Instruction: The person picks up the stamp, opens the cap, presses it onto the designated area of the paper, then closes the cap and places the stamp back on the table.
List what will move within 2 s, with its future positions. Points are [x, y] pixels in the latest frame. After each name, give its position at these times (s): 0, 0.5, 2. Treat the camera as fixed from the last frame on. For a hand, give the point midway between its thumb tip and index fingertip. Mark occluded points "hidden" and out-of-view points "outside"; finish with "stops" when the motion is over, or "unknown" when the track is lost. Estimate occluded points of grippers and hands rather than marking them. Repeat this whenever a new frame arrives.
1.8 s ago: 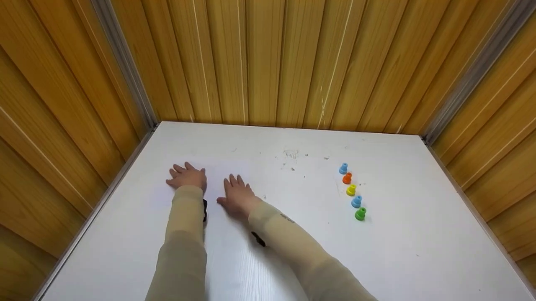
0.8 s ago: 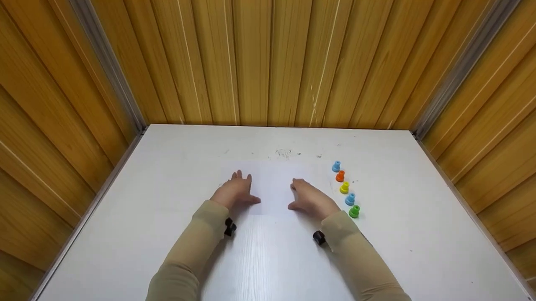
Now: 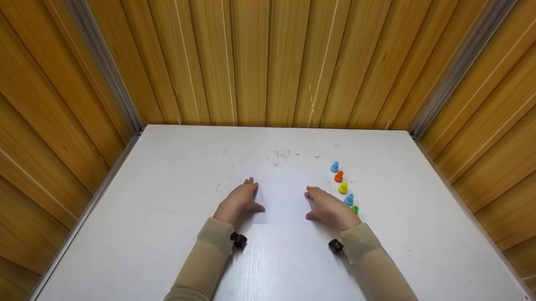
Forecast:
right hand: [311, 205] [318, 194] [356, 211]

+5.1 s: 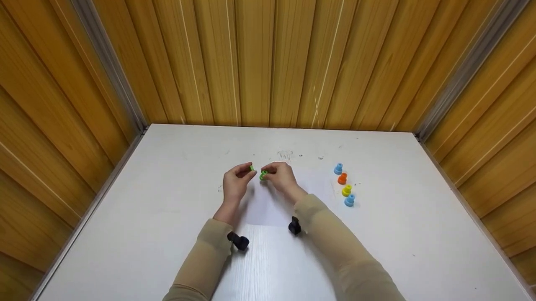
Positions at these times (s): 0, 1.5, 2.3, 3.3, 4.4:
green stamp: [264, 176] [263, 179] [264, 174] [278, 176] [283, 172]
green stamp cap: [252, 168] [250, 168] [252, 170] [272, 177] [279, 175]
left hand: [258, 170] [256, 171] [257, 171] [277, 181] [270, 180]
right hand: [267, 176] [266, 183] [266, 176] [283, 177] [288, 173]

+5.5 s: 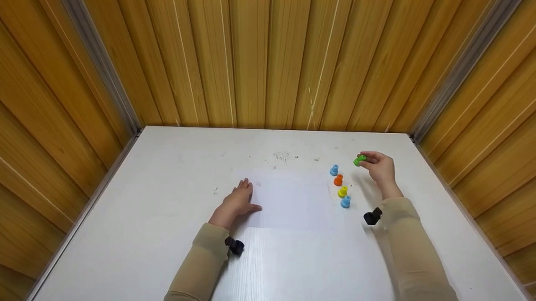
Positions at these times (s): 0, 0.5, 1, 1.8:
green stamp: [360, 160] [353, 168] stops
right hand: [364, 160] [358, 168] [364, 165] [354, 196]

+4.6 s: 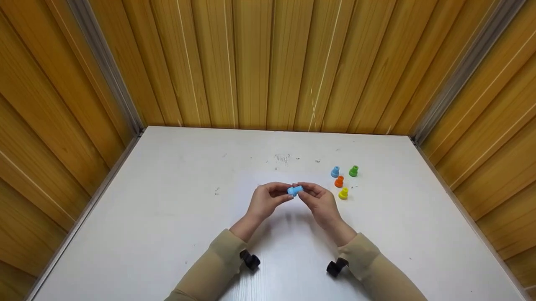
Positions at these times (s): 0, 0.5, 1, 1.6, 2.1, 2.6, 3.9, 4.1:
light blue stamp: [296, 190] [293, 180] [281, 171] [274, 181] [272, 182] [272, 182] [272, 182] [273, 171]
light blue stamp cap: [291, 191] [276, 181] [251, 172] stops
left hand: [298, 195] [283, 184] [257, 175] stops
right hand: [302, 191] [298, 180] [285, 171] [277, 181] [275, 185] [275, 186] [275, 186] [276, 175]

